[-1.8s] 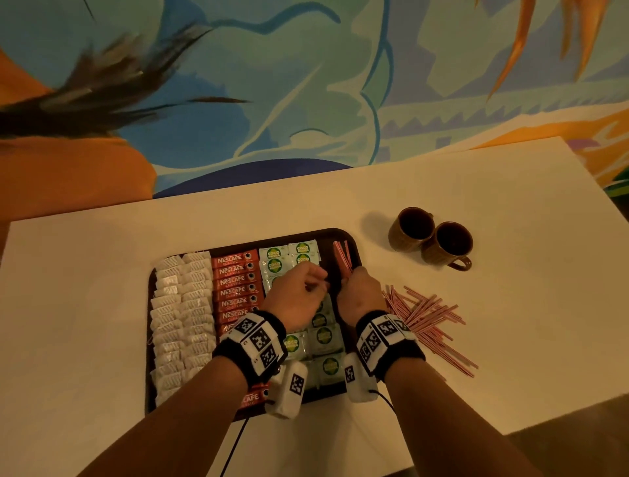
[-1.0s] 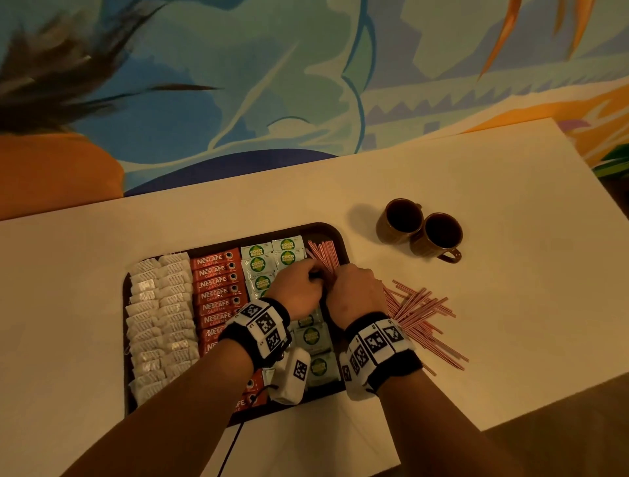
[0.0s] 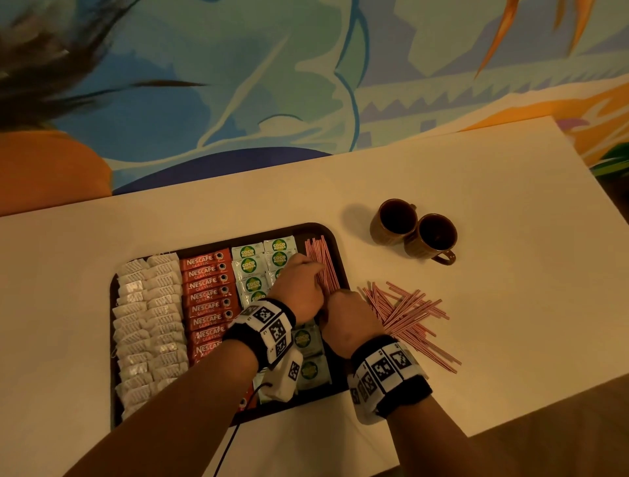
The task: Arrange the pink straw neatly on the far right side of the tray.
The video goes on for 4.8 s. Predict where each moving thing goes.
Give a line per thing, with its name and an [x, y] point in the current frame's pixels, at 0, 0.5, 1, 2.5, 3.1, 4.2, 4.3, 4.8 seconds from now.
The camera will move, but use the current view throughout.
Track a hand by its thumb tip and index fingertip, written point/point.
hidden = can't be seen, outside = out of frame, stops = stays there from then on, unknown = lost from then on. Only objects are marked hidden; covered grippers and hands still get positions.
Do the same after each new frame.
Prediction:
second bunch of pink straws: [406, 316] [406, 316] [389, 315] [401, 307] [400, 291] [384, 284] stops
left hand: [312, 282]/[323, 262] [312, 282]/[327, 270] [344, 288]/[355, 281] [385, 294]/[395, 274] [426, 278]/[406, 287] [380, 259]/[395, 264] [378, 258]/[392, 262] [390, 272]/[390, 265]
right hand: [324, 315]/[327, 320] [331, 298]/[328, 303] [390, 338]/[411, 294] [417, 313]/[415, 303] [417, 299]/[405, 301] [414, 336]/[399, 327] [410, 342]/[397, 333] [402, 323]/[390, 312]

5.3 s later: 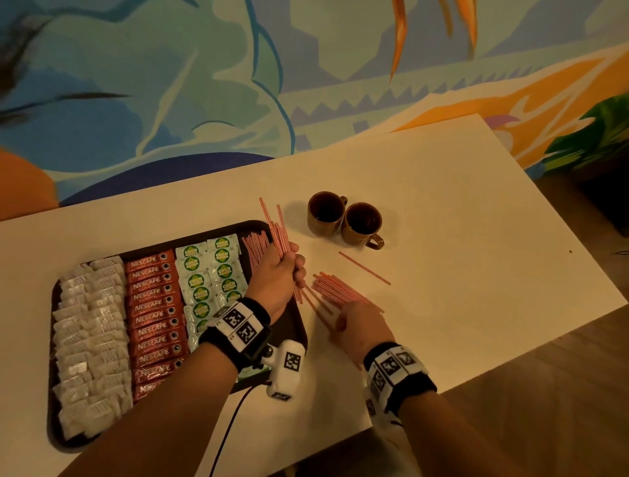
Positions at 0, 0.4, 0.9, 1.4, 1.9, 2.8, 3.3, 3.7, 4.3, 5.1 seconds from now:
second bunch of pink straws: [285, 253] [277, 263] [285, 266] [295, 269] [314, 270] [291, 252] [290, 252] [291, 275] [267, 313] [283, 325]
left hand: [291, 254]/[299, 251] [284, 268]/[292, 268] [290, 269]/[298, 269] [300, 277]/[309, 277] [320, 257]/[329, 268] [300, 248]/[308, 253] [301, 256]/[307, 264] [303, 282]/[305, 289] [274, 297]/[279, 303] [271, 319]/[272, 334]
right hand: [335, 333]/[337, 329] [346, 303]/[348, 300] [336, 297]/[356, 265] [343, 286]/[346, 283] [321, 273]/[318, 284] [317, 260]/[298, 281] [328, 249]/[307, 279] [280, 236]/[278, 257] [277, 307]/[279, 310] [288, 320]/[285, 316]

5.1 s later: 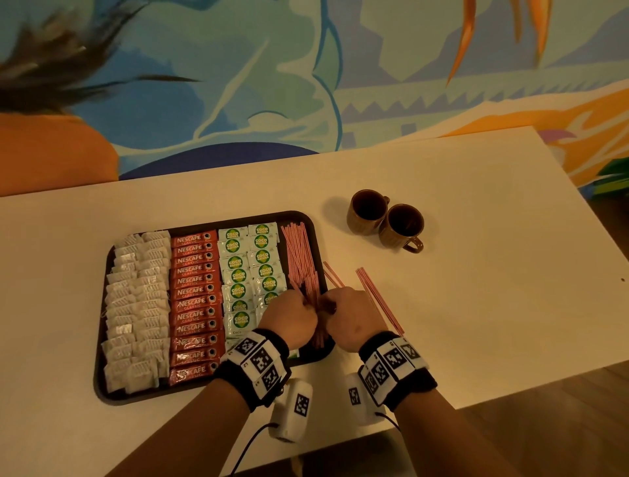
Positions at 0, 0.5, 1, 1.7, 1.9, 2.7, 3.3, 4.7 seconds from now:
small bunch of pink straws: [378, 300] [378, 300] [378, 300] [378, 300] [378, 300] [368, 283] [375, 281] [307, 274]
left hand: [305, 307]/[305, 322] [300, 290]/[302, 266] [321, 285]/[316, 266] [289, 308]/[299, 290] [291, 307]/[300, 293] [321, 300]/[321, 285] [354, 290]/[361, 284] [306, 256]/[317, 268]
right hand: [322, 311]/[318, 306] [322, 321]/[321, 321] [329, 305]/[320, 306] [313, 310]/[312, 310] [312, 310]/[309, 308] [365, 295]/[358, 289] [378, 296]/[379, 295] [343, 287]/[351, 280]

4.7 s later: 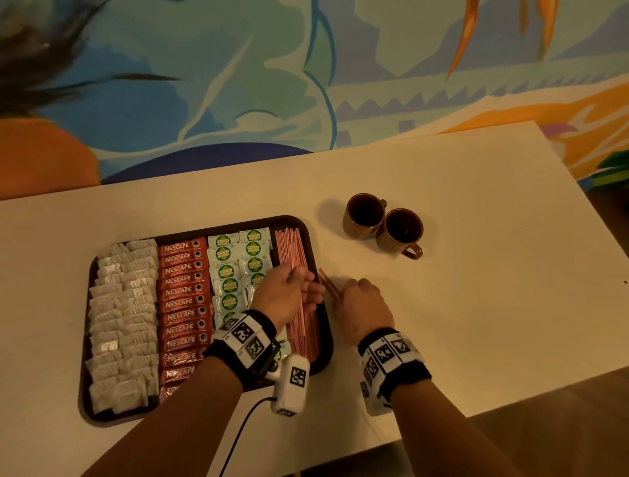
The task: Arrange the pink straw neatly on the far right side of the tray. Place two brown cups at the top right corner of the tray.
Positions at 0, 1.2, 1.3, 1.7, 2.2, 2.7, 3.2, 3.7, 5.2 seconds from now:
small bunch of pink straws: [301, 293] [305, 292] [298, 303] [296, 308] [294, 302] [277, 275] [273, 281] [273, 287] hidden
left hand: [300, 267]/[312, 279] [312, 272]/[324, 290] [297, 276]/[310, 290] [294, 282]/[306, 295] [296, 287]/[308, 291] [286, 273]/[299, 273] [280, 286]/[292, 285] [273, 304]/[288, 294] [91, 357]/[75, 350]
right hand: [340, 296]/[348, 288] [318, 294]/[314, 299] [336, 290]/[335, 295] [351, 304]/[354, 300] [305, 303]/[306, 307] [305, 282]/[288, 289] [273, 266]/[268, 239] [264, 279]/[264, 292] [320, 308]/[326, 307]

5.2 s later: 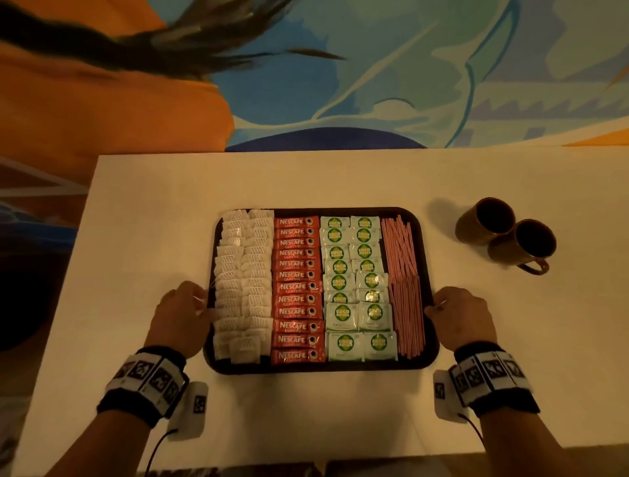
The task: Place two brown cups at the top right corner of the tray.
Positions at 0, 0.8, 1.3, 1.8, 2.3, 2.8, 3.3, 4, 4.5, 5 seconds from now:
dark tray with sachets: [319, 288] [306, 239] [303, 211] stops
brown cup: [486, 221] [486, 221] [486, 221] [486, 221] [486, 221] [486, 221] [479, 212] [419, 149] [420, 141] [418, 143]
brown cup: [524, 244] [524, 244] [524, 244] [524, 244] [524, 244] [524, 244] [516, 233] [501, 220] [499, 219] [433, 183]
left hand: [216, 310]/[203, 300] [206, 269]/[200, 267] [206, 239]/[200, 237] [207, 240]/[200, 240] [226, 252]/[217, 244] [476, 245]/[465, 196] [484, 229]/[481, 193] [429, 167]/[413, 135] [424, 161]/[412, 121] [347, 204]/[337, 174]
right hand: [430, 306]/[435, 306] [414, 252]/[416, 257] [406, 224]/[409, 229] [407, 223]/[412, 228] [453, 248]/[455, 242] [524, 255]/[579, 229] [506, 243]/[531, 227] [486, 229]/[517, 217] [484, 228]/[513, 215] [422, 198]/[442, 170]

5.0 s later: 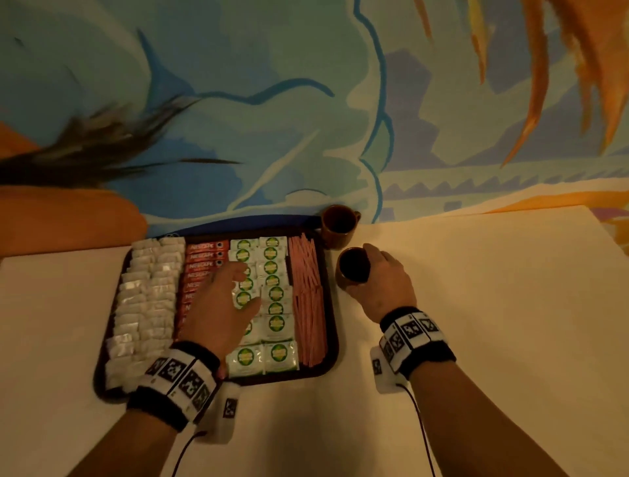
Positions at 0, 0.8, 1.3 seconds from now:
left hand: [259, 300]/[248, 269] [102, 378]/[96, 362] [100, 385]/[101, 370]
right hand: [343, 284]/[361, 253] [350, 280]/[365, 239] [332, 346]/[336, 331]

